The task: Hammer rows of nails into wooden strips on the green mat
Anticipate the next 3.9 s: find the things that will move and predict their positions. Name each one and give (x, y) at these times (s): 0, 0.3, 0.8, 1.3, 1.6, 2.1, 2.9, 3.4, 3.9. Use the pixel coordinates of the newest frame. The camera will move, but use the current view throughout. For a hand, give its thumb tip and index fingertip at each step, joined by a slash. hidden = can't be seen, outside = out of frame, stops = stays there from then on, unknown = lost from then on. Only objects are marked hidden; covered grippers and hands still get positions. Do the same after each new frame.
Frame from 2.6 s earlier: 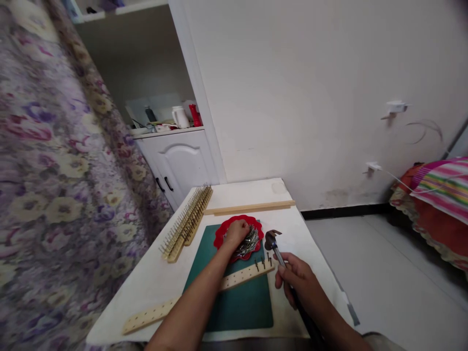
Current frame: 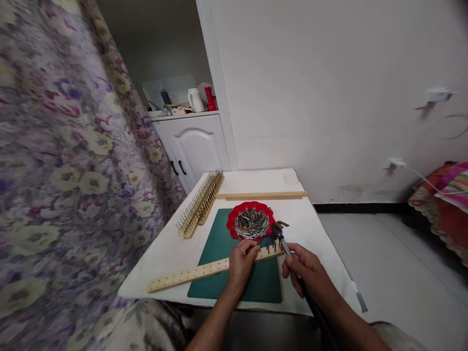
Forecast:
claw hammer: (290, 256) (283, 259) (273, 262) (274, 261) (279, 257) (285, 251) (287, 252) stops
left hand: (259, 247)/(260, 250) (259, 247)/(261, 250) (258, 249)/(260, 253) (258, 249)/(260, 253) (258, 250)/(261, 252) (248, 226)/(253, 226) (245, 228)/(246, 232) (246, 222)/(249, 223) (251, 222)/(252, 224)
right hand: (285, 254)/(279, 250) (278, 257)/(272, 252) (268, 260)/(264, 255) (269, 261)/(264, 255) (274, 256)/(269, 252) (281, 249)/(277, 246) (283, 249)/(278, 248) stops

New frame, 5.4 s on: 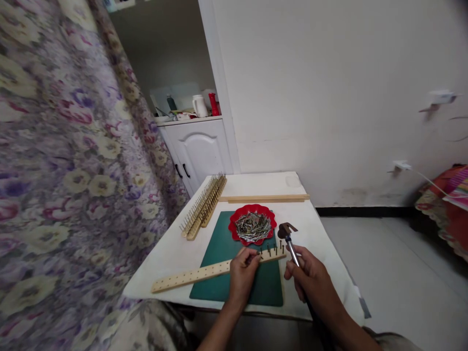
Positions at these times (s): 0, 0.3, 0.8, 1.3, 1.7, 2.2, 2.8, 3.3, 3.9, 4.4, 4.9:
claw hammer: (296, 261) (295, 262) (280, 270) (279, 270) (285, 263) (291, 254) (292, 251) (292, 249) (292, 254) (287, 258) (289, 258)
metal nail: hidden hidden hidden hidden hidden hidden hidden hidden (274, 258) (257, 255) (254, 252)
left hand: (259, 254)/(259, 259) (261, 256)/(262, 259) (260, 257)/(263, 260) (260, 257)/(263, 260) (259, 257)/(262, 259) (259, 219)/(259, 220) (256, 222)/(256, 222) (258, 226)/(261, 228) (272, 260)/(271, 258) (256, 255)/(256, 253) (254, 252)/(254, 254)
right hand: (288, 259)/(286, 249) (287, 260)/(284, 250) (276, 270)/(270, 265) (274, 271)/(268, 267) (282, 262)/(277, 259) (288, 252)/(283, 251) (289, 248)/(283, 248) (283, 245)/(283, 240) (283, 253)/(282, 241) (279, 255)/(278, 245) (279, 256)/(278, 245)

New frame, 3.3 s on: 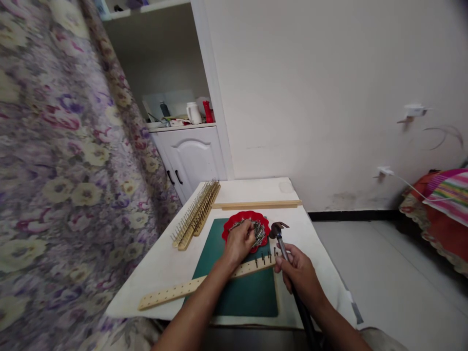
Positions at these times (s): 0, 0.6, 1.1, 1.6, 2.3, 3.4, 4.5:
claw hammer: (286, 257) (286, 262) (282, 266) (283, 267) (265, 276) (276, 263) (284, 257)
metal nail: hidden (269, 267) (251, 264) stops
left hand: (253, 235)/(255, 236) (267, 269)/(266, 267) (250, 265)/(250, 263) (248, 261)/(248, 264) (248, 262)/(249, 265) (248, 265)/(250, 264) (251, 241)/(252, 243)
right hand: (277, 254)/(277, 248) (277, 261)/(276, 249) (273, 264)/(272, 253) (274, 265)/(272, 253) (260, 274)/(255, 268) (271, 261)/(265, 257) (281, 255)/(276, 251)

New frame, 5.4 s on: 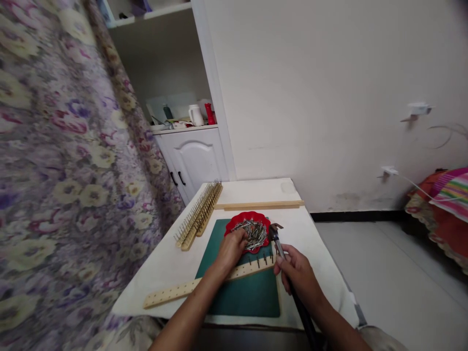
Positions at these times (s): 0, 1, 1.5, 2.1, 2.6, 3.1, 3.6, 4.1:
claw hammer: (283, 258) (280, 263) (282, 265) (272, 278) (267, 281) (273, 275) (268, 281) (277, 271)
metal nail: (246, 241) (264, 266) (251, 267) (253, 267) stops
left hand: (245, 242)/(248, 241) (260, 266)/(259, 263) (248, 269)/(249, 271) (251, 267)/(252, 272) (250, 268)/(251, 274) (251, 269)/(252, 271) (250, 269)/(251, 275) (245, 275)/(246, 269)
right hand: (276, 254)/(273, 250) (270, 259)/(270, 253) (275, 262)/(273, 255) (269, 277)/(262, 271) (262, 282)/(257, 276) (269, 274)/(263, 267) (263, 280)/(258, 276) (273, 268)/(268, 264)

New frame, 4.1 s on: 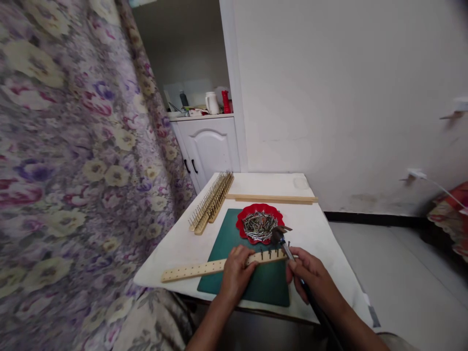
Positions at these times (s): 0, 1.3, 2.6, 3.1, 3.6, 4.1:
claw hammer: (292, 261) (308, 248) (296, 259) (279, 267) (289, 258) (303, 248)
left hand: (256, 262)/(257, 256) (260, 230)/(264, 230) (261, 250)/(262, 253) (260, 251)/(263, 254) (259, 251)/(261, 252) (267, 223)/(268, 226)
right hand: (289, 259)/(282, 254) (306, 245)/(297, 240) (292, 256)/(284, 251) (274, 264)/(269, 258) (285, 255)/(279, 249) (300, 245)/(294, 243)

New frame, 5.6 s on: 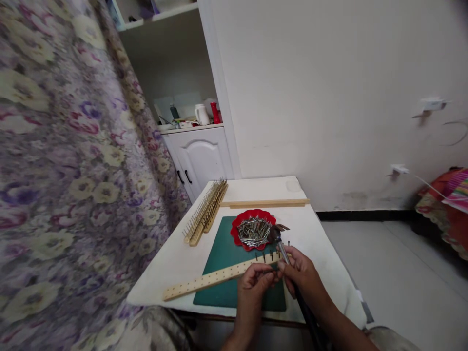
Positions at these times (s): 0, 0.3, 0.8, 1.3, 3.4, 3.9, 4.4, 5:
metal nail: (272, 272) (262, 266) (256, 261) stops
metal nail: hidden hidden hidden hidden hidden hidden (237, 232) (248, 258)
left hand: (273, 273)/(270, 271) (261, 267)/(262, 268) (255, 262)/(257, 266) (254, 263)/(257, 266) (238, 226)/(239, 229) (241, 229)/(240, 233) (236, 236)/(238, 236) (248, 259)/(249, 264)
right hand: (278, 260)/(277, 251) (276, 264)/(275, 254) (278, 263)/(277, 254) (275, 266)/(272, 258) stops

